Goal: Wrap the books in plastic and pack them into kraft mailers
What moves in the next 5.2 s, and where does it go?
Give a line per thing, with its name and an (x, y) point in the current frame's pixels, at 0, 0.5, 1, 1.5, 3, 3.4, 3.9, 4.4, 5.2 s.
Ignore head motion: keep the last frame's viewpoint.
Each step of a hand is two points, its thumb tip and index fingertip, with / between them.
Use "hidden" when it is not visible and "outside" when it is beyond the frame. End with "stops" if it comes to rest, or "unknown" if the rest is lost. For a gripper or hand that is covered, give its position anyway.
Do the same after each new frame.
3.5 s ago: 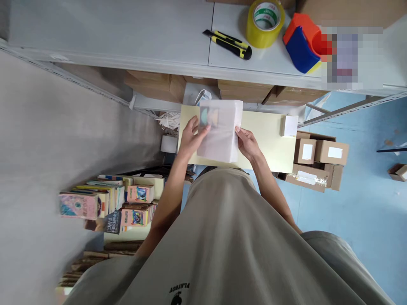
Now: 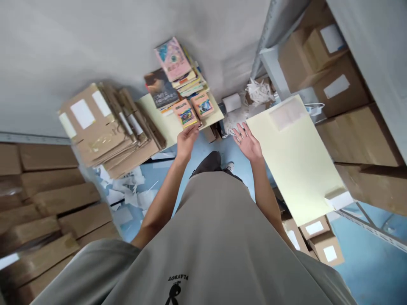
kraft mailer box with white labels: (86, 121) (86, 121) (97, 123) (48, 102) (294, 148) (312, 161) (319, 152) (316, 159) (316, 162)
left hand: (201, 129)/(198, 125) (134, 139)/(133, 133) (127, 147)/(115, 131) (47, 137)/(34, 122) (276, 130)/(270, 123) (302, 139)/(299, 136) (297, 139)/(301, 137) (309, 137)/(300, 137) (294, 147)/(301, 141)
right hand: (247, 130)/(240, 123) (179, 137)/(173, 130) (139, 139)/(136, 135) (114, 136)/(111, 131) (311, 176)/(308, 176) (316, 186)/(317, 189) (320, 169)/(324, 168) unknown

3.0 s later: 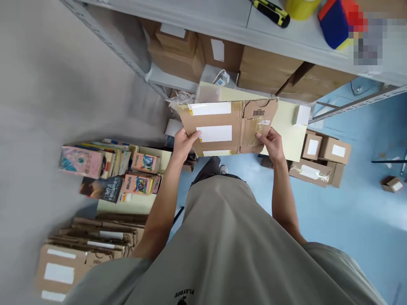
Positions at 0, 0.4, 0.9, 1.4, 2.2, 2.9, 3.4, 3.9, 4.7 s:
kraft mailer box with white labels: (228, 128) (252, 119) (250, 107) (255, 112) (257, 115) (254, 119) (255, 119) (255, 118) (256, 114)
left hand: (202, 131)/(197, 127) (229, 113)/(228, 110) (229, 114)/(231, 108) (233, 106)/(231, 109) (233, 121)/(234, 111) (239, 116)/(239, 102) (238, 116)/(239, 110) (238, 114)/(240, 109) (243, 103)/(240, 102)
right hand: (257, 134)/(260, 133) (272, 133)/(276, 132) (262, 119)/(266, 113) unknown

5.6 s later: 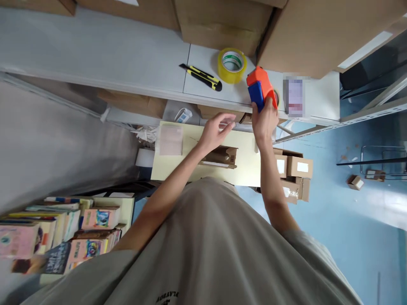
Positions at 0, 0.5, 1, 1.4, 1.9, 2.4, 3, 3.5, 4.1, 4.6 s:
orange and blue tape dispenser: (261, 89) (208, 143) (176, 156) (177, 161) (186, 152) (189, 150) (187, 155) (188, 151) (186, 154) (185, 160)
left hand: (237, 124)/(236, 120) (208, 157)/(207, 156) (178, 151)/(187, 148) (183, 150)/(185, 154) (188, 149)/(191, 155) (196, 149)/(197, 156) (189, 148)/(193, 154) (204, 152)/(203, 155) (210, 169)/(204, 149) (211, 168)/(212, 149)
right hand: (255, 104)/(260, 102) (207, 153)/(214, 152) (192, 168)/(207, 163) (187, 168)/(206, 169) (198, 157)/(218, 163) (199, 155)/(217, 159) (197, 161)/(217, 162) (194, 155)/(215, 154) (194, 158)/(215, 159) (195, 162)/(213, 163)

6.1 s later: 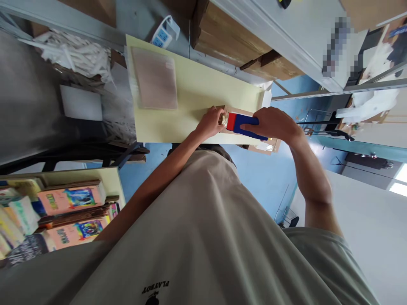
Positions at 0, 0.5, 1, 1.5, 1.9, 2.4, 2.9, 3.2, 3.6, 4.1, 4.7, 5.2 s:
kraft mailer box with white labels: (235, 121) (240, 121) (236, 123) (222, 125) (220, 124) (221, 121) (241, 120) (241, 120) (241, 120) (234, 119) (241, 109) (225, 107)
orange and blue tape dispenser: (247, 126) (249, 123) (244, 126) (274, 132) (260, 129) (254, 125) (271, 115) (319, 55) (324, 23) (321, 46) stops
left hand: (222, 126)/(226, 116) (223, 124)/(223, 113) (222, 113)/(219, 116) (203, 118)/(205, 120) (204, 117)/(205, 119) (207, 114)/(205, 116) (242, 97)/(235, 88) (321, 78)/(325, 64) (285, 88)/(289, 75) (219, 117)/(211, 118) (222, 110)/(219, 113) (200, 120)/(203, 118)
right hand: (238, 127)/(252, 128) (242, 124)/(251, 125) (243, 125)/(245, 125) (271, 132)/(279, 137) (259, 130)/(261, 131) (251, 128)/(251, 129) (272, 117)/(272, 121) (310, 68)/(308, 68) (323, 40)/(327, 26) (243, 121)/(243, 120) (257, 116)/(249, 114) (241, 128)/(235, 125)

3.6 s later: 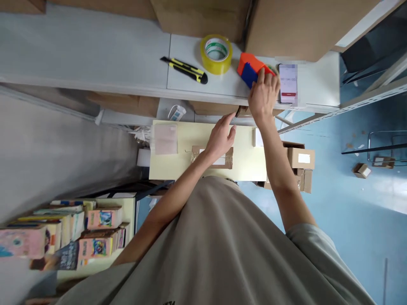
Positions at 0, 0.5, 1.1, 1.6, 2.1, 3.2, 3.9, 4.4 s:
kraft mailer box with white labels: (214, 158) (213, 156) (215, 147) (214, 147) (213, 141) (214, 144) (219, 147) (219, 147)
orange and blue tape dispenser: (254, 71) (257, 84) stops
left hand: (235, 125)/(238, 114) (201, 156)/(197, 158) (196, 151)/(198, 153) (193, 160)/(196, 158) (188, 138)/(192, 142) (192, 141)/(192, 144) unknown
right hand: (258, 81)/(264, 70) (224, 157)/(231, 156) (234, 151)/(233, 150) (235, 164)/(231, 161) (237, 145)/(233, 146) (232, 145)/(233, 153) (174, 142)/(179, 140) (158, 144)/(161, 140)

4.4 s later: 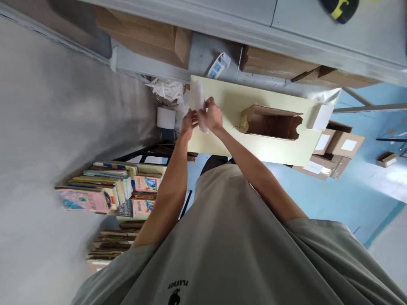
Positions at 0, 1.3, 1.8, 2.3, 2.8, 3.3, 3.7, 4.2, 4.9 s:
plastic-wrapped book bundle: (201, 108) (285, 128) (273, 129) stops
kraft mailer box with white labels: (272, 124) (274, 124) (274, 131) (271, 133) (274, 129) (273, 133) (275, 129) (282, 131) (330, 156)
left hand: (194, 102)/(199, 112) (267, 124)/(271, 122) (259, 129)/(264, 124) (252, 136)/(247, 119) (257, 137)/(250, 115) (249, 129)/(248, 123) (247, 122)/(247, 120) (248, 121)/(249, 119) (270, 107)/(274, 97)
right hand: (199, 110)/(203, 106) (284, 132)/(286, 122) (294, 129)/(293, 123) (285, 133)/(283, 124) (284, 125)/(291, 110) (281, 134)/(281, 130) (283, 126)/(280, 129) (286, 129)/(282, 130) (343, 110)/(332, 108)

